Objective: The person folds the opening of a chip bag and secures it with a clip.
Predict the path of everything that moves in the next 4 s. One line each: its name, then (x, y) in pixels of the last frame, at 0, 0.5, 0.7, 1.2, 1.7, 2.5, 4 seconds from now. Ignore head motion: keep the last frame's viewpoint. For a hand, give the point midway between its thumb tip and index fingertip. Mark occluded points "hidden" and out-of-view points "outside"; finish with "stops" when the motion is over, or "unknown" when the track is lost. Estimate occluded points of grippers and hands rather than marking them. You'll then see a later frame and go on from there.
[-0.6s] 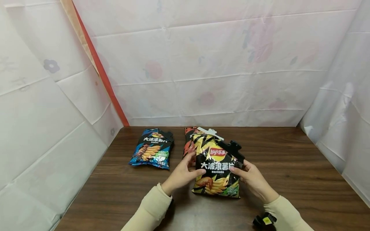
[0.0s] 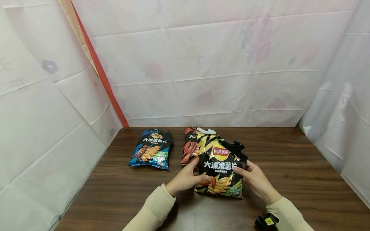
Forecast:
yellow and black chip bag with black clip: (220, 167) (224, 165) (227, 165) (234, 162) (239, 160) (249, 155) hidden
left hand: (200, 166) (205, 165) (209, 164) (215, 162) (220, 160) (227, 161) unknown
right hand: (230, 163) (235, 162) (237, 162) (243, 162) (248, 160) (257, 155) unknown

